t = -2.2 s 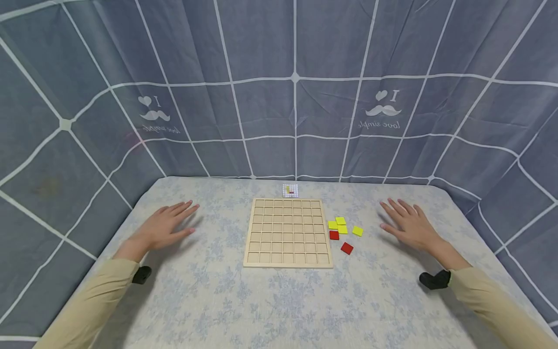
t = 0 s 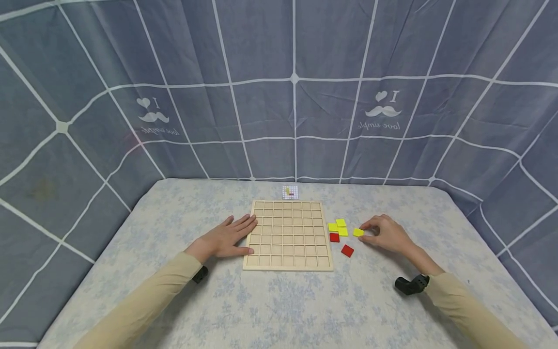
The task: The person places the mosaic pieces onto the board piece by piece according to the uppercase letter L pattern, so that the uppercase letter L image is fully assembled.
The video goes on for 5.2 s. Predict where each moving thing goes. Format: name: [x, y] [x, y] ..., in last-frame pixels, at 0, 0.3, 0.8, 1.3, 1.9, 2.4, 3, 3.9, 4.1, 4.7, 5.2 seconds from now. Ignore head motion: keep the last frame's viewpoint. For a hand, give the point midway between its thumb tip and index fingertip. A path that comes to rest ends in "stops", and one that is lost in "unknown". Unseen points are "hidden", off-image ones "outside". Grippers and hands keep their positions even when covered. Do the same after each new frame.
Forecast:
yellow square tile: [358, 232] [359, 232] [355, 229] [337, 222] [310, 214] [293, 211] [279, 211] stops
right hand: [358, 235] [358, 235] [355, 232] [338, 224] [309, 217] [290, 213] [277, 213] [275, 213] [275, 213] [274, 213] [284, 208]

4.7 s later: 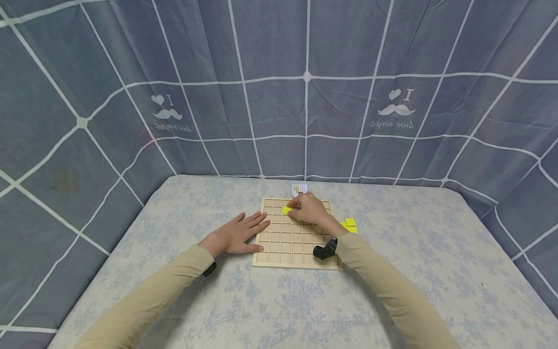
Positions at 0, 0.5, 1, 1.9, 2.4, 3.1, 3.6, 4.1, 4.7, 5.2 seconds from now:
yellow square tile: [350, 222] [350, 222] [350, 222] [350, 222] [350, 222] [350, 222] [351, 221] [348, 214] [324, 210] [302, 212]
right hand: [284, 210] [294, 206] [318, 203] [354, 218] [354, 222] [351, 224] [352, 223] [349, 216] [324, 213] [302, 213]

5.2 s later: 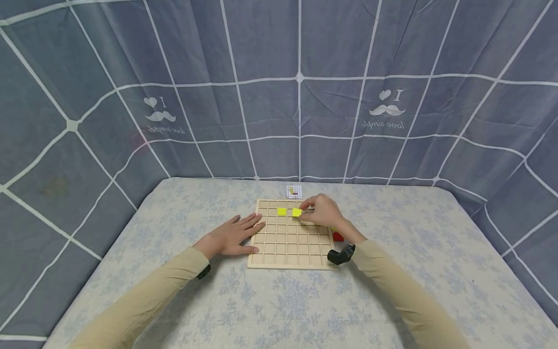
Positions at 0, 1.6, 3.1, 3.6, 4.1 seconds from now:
yellow square tile: [296, 212] [281, 220] stops
right hand: [296, 214] [281, 220] [315, 214] [338, 220] [348, 231]

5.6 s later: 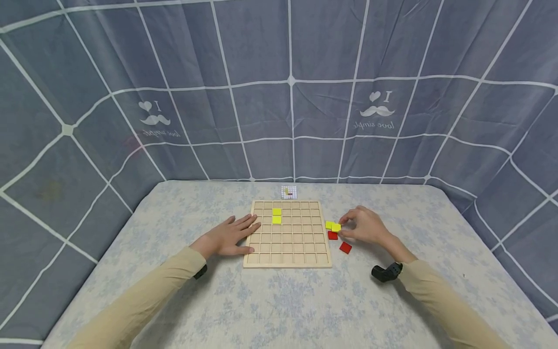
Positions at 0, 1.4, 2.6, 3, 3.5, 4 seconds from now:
yellow square tile: [336, 227] [279, 226] stops
right hand: [337, 230] [279, 227] [276, 230] [277, 229] [291, 221] [313, 215]

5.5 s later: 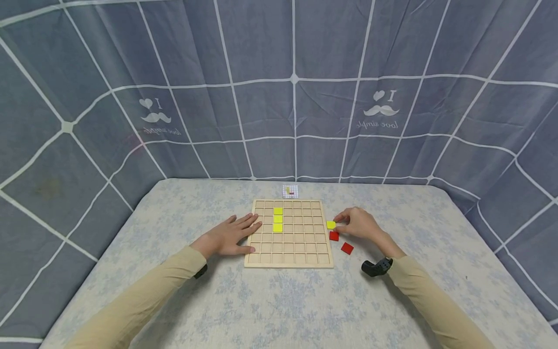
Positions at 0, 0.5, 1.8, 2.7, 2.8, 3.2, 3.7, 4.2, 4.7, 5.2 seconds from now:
yellow square tile: [331, 225] [331, 224] [292, 224] [278, 237] stops
right hand: [332, 227] [333, 226] [292, 227] [278, 239] [278, 239] [277, 240] [282, 236] [300, 225] [329, 220] [345, 236]

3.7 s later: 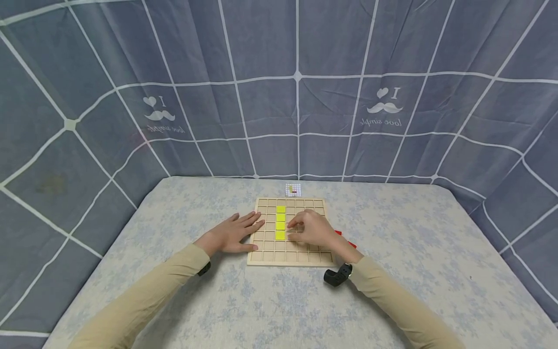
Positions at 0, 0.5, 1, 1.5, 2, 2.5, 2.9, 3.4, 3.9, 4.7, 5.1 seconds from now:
red square tile: [352, 244] [352, 244] [352, 244] [352, 244] [350, 247] [349, 246] [349, 246] [345, 239] [328, 235] [296, 233] [292, 234]
right hand: [285, 234] [303, 222] [332, 218] [349, 234] [350, 250] [350, 251] [350, 250] [346, 243] [329, 238] [297, 234] [293, 236]

